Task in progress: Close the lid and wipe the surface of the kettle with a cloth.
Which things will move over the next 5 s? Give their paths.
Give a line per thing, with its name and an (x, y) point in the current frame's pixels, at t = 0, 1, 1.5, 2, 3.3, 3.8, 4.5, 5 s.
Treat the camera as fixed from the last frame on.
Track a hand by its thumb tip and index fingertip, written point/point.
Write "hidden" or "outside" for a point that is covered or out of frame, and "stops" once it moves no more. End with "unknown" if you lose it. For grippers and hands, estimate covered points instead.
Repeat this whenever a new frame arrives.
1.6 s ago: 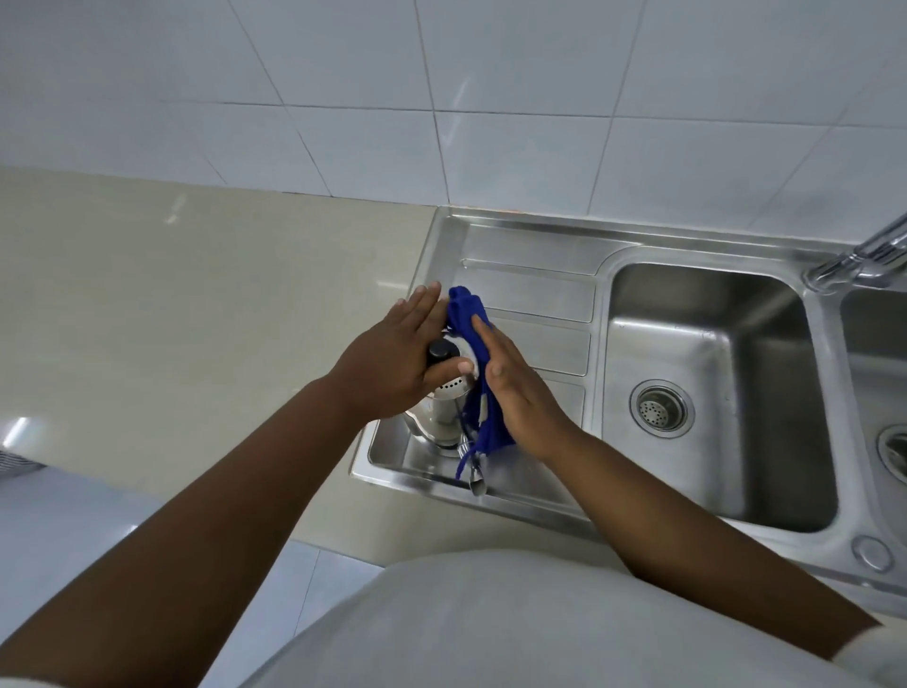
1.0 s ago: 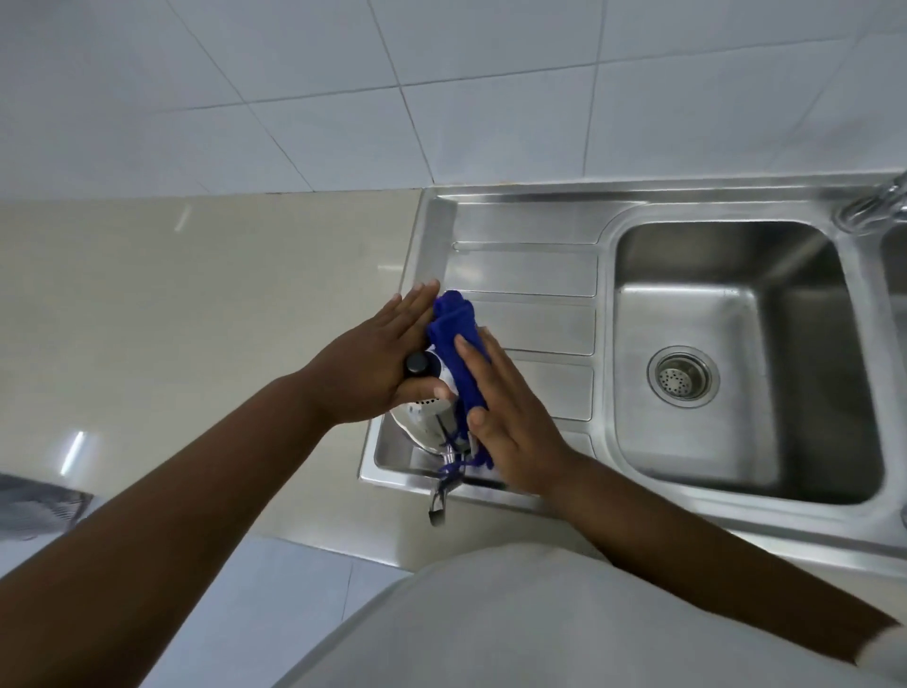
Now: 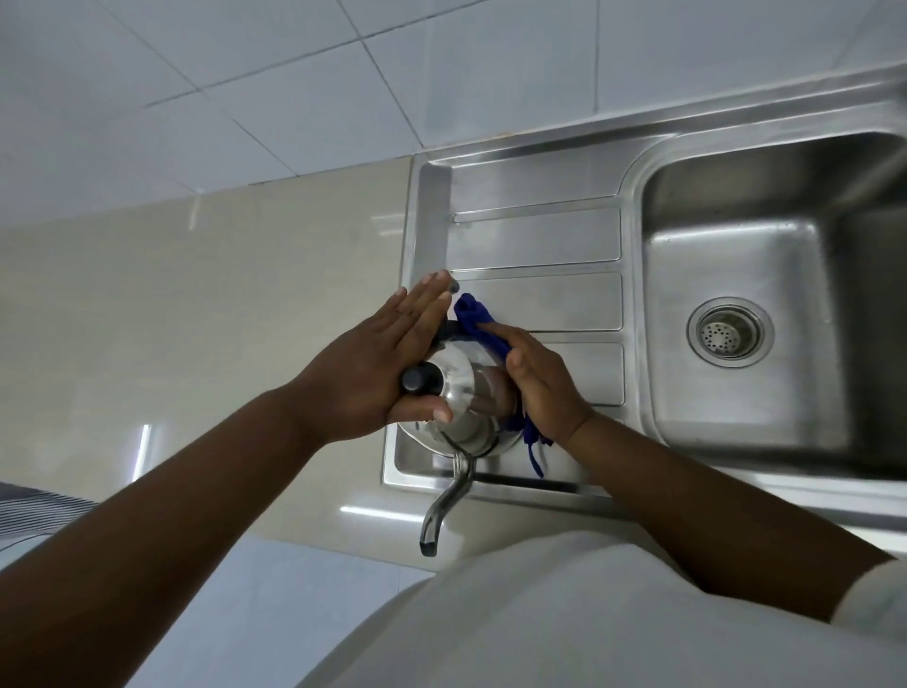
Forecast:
stainless steel gooseneck kettle: (456, 399) (441, 410) (455, 401) (451, 408) (456, 416) (455, 407) (465, 403) (462, 404)
blue cloth: (499, 355) (466, 385) (502, 403) (460, 439) (457, 452) (456, 448) (489, 430) (482, 432)
left hand: (454, 400)/(446, 296) (458, 394)/(434, 288) (458, 392)/(422, 288) (452, 383)/(414, 301) (447, 410)/(428, 315) (457, 390)/(436, 299) (463, 387)/(461, 308) (458, 388)/(437, 313)
right hand: (508, 339)/(488, 325) (508, 341)/(461, 314) (520, 339)/(500, 330) (464, 334)/(449, 326) (496, 377)/(487, 325) (491, 377)/(497, 316) (517, 337)/(494, 307) (513, 384)/(520, 324)

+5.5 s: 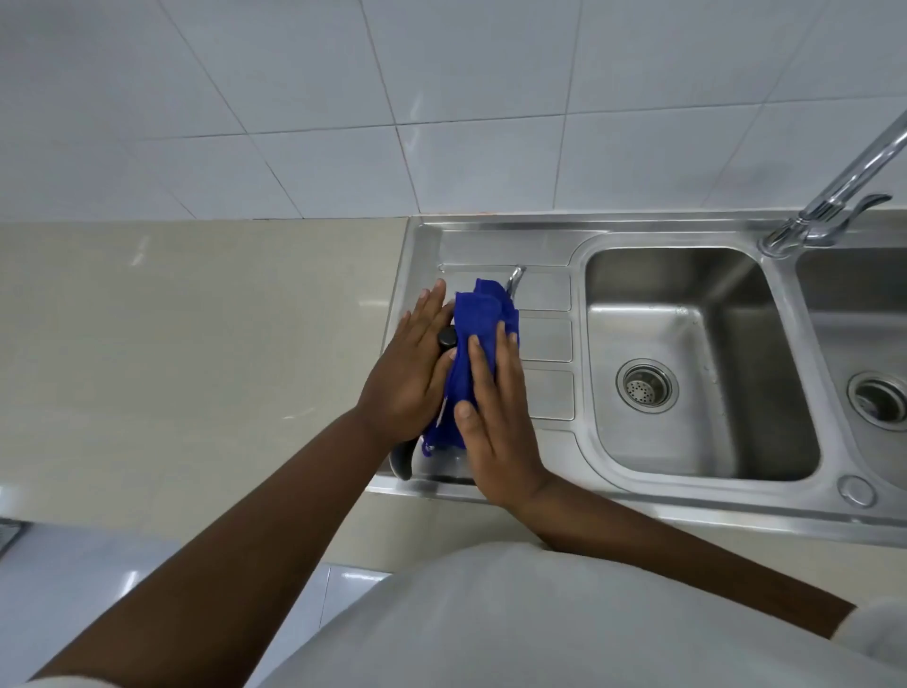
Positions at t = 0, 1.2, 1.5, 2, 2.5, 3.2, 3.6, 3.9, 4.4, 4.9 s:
stainless steel gooseneck kettle: (451, 374) (461, 374) (467, 377) (462, 374) (457, 374) (448, 370) (445, 370) (446, 374) (441, 368) (324, 329)
blue cloth: (473, 355) (501, 384) (533, 382) (540, 408) (543, 434) stops
left hand: (453, 342)/(454, 296) (452, 339)/(427, 300) (451, 339)/(427, 301) (453, 339)/(426, 299) (458, 344)/(456, 295) (437, 325)/(417, 262) (400, 345)/(390, 306) (376, 360)/(369, 326) (358, 355)/(359, 328) (249, 328)/(248, 304)
right hand: (464, 389)/(476, 336) (505, 397)/(514, 358) (528, 415)/(529, 375) (514, 437)/(531, 391) (509, 304)/(502, 288) (533, 354)/(528, 342) (529, 358)/(524, 344) (529, 366)/(525, 352) (525, 372)/(512, 359) (403, 329)/(391, 316)

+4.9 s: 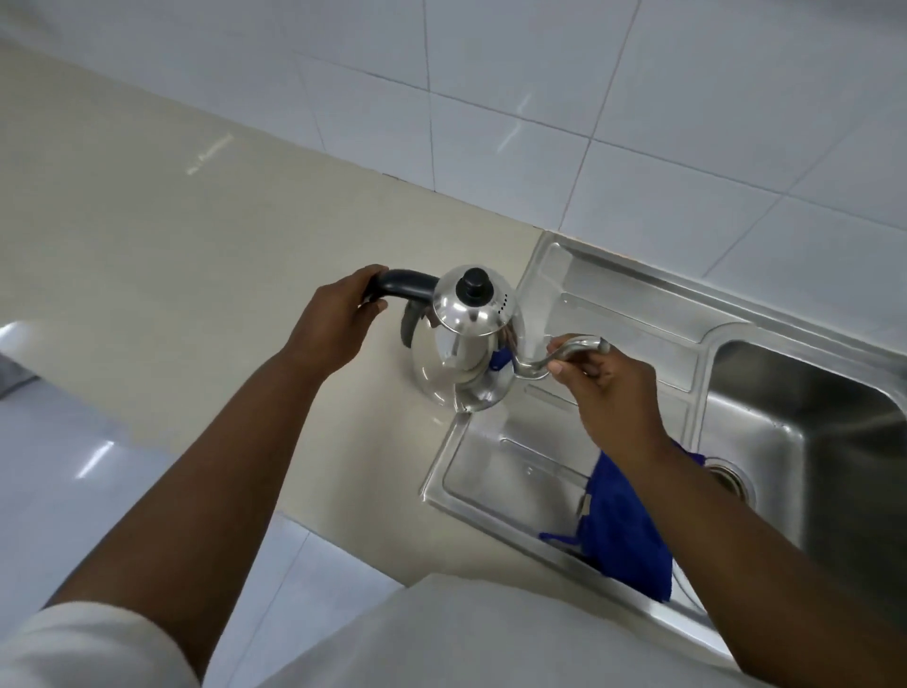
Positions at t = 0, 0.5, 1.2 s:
stainless steel gooseneck kettle: (462, 333) (379, 325) (371, 329)
left hand: (378, 302)/(386, 276) (298, 292)/(304, 267) (288, 297)/(280, 259)
right hand: (551, 367)/(550, 352) (453, 347)/(451, 336) (450, 357)/(445, 331)

